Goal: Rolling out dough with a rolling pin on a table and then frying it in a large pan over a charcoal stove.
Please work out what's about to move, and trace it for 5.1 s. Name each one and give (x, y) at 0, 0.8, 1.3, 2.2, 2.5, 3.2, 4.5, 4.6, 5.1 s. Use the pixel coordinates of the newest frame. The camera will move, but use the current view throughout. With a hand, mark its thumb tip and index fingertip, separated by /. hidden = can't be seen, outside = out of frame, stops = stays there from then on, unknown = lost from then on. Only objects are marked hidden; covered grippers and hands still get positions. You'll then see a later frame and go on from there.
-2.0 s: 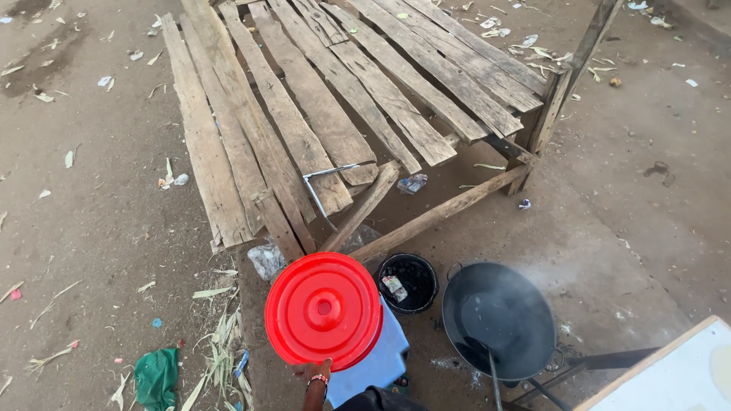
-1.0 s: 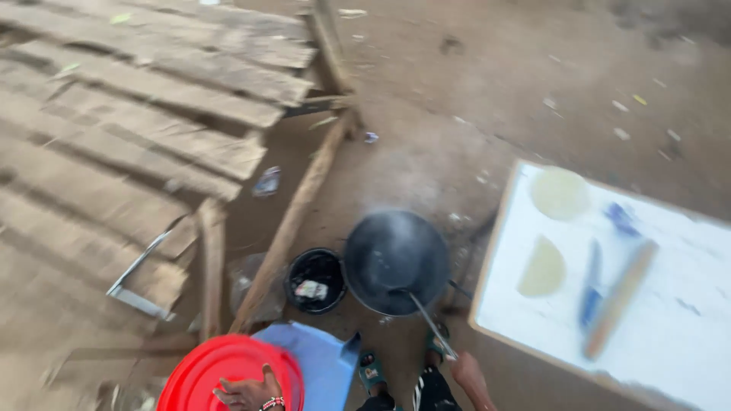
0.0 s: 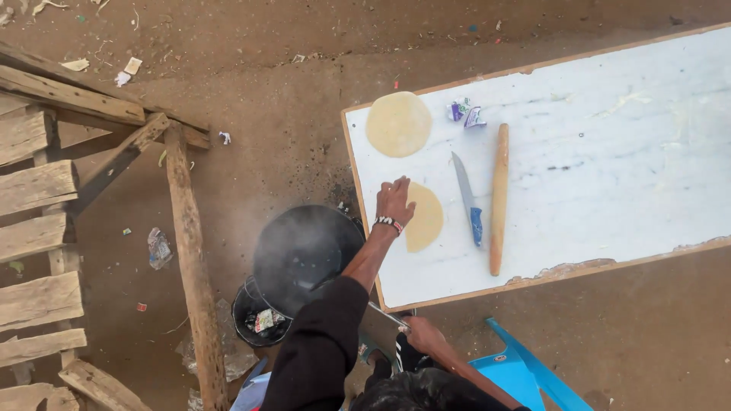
half-round piece of dough: (424, 217) (423, 219) (410, 212) (318, 291) (329, 263) (336, 265) (329, 242) stops
long metal slotted spoon: (377, 311) (408, 305) (352, 286) (290, 303) (286, 292) (258, 294) (260, 315) stops
left hand: (413, 203)/(407, 178) (413, 196)/(415, 187) (404, 216)/(399, 207) (306, 288)/(306, 288) (320, 265)/(318, 262) (339, 288)/(339, 288) outside stops
right hand: (408, 329)/(403, 330) (418, 323)/(413, 323) (408, 323)/(408, 324) (393, 313)/(389, 326) (395, 311)/(390, 322) (380, 309)/(377, 321) (366, 302)/(366, 310) stops

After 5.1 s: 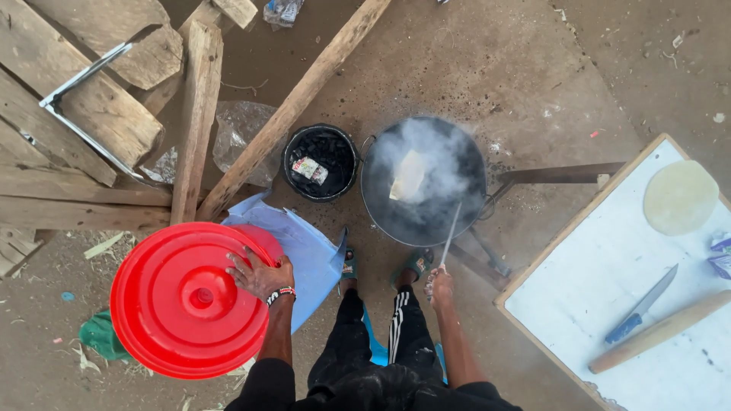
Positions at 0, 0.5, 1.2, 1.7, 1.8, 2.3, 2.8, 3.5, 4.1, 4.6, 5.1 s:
long metal slotted spoon: (453, 226) (454, 230) (448, 227) (454, 222) (455, 225) (452, 231) (452, 227) (441, 231) (443, 230) (438, 230) (448, 233)

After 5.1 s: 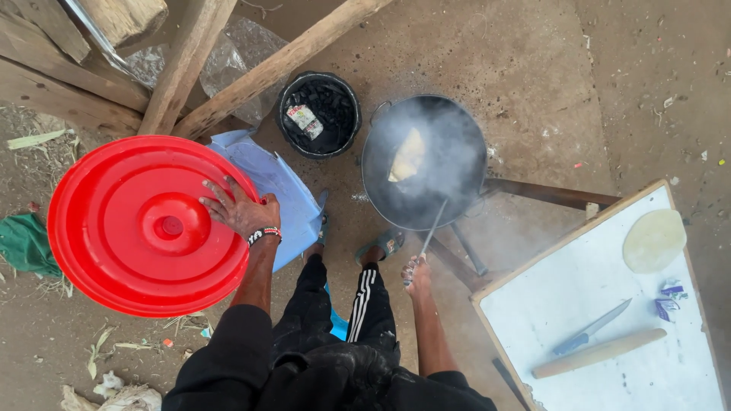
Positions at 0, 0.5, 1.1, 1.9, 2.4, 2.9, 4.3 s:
half-round piece of dough: (407, 155) (407, 155) (407, 155) (399, 153) (395, 160) stops
long metal slotted spoon: (437, 218) (438, 209) (437, 209) (417, 213) (417, 217) (410, 203) (420, 217)
right hand: (419, 257)/(413, 258) (420, 248)/(412, 249) (422, 249)/(415, 249) (404, 260)/(395, 263) (402, 259)/(394, 262) (406, 235)/(397, 238) (410, 259)/(403, 265)

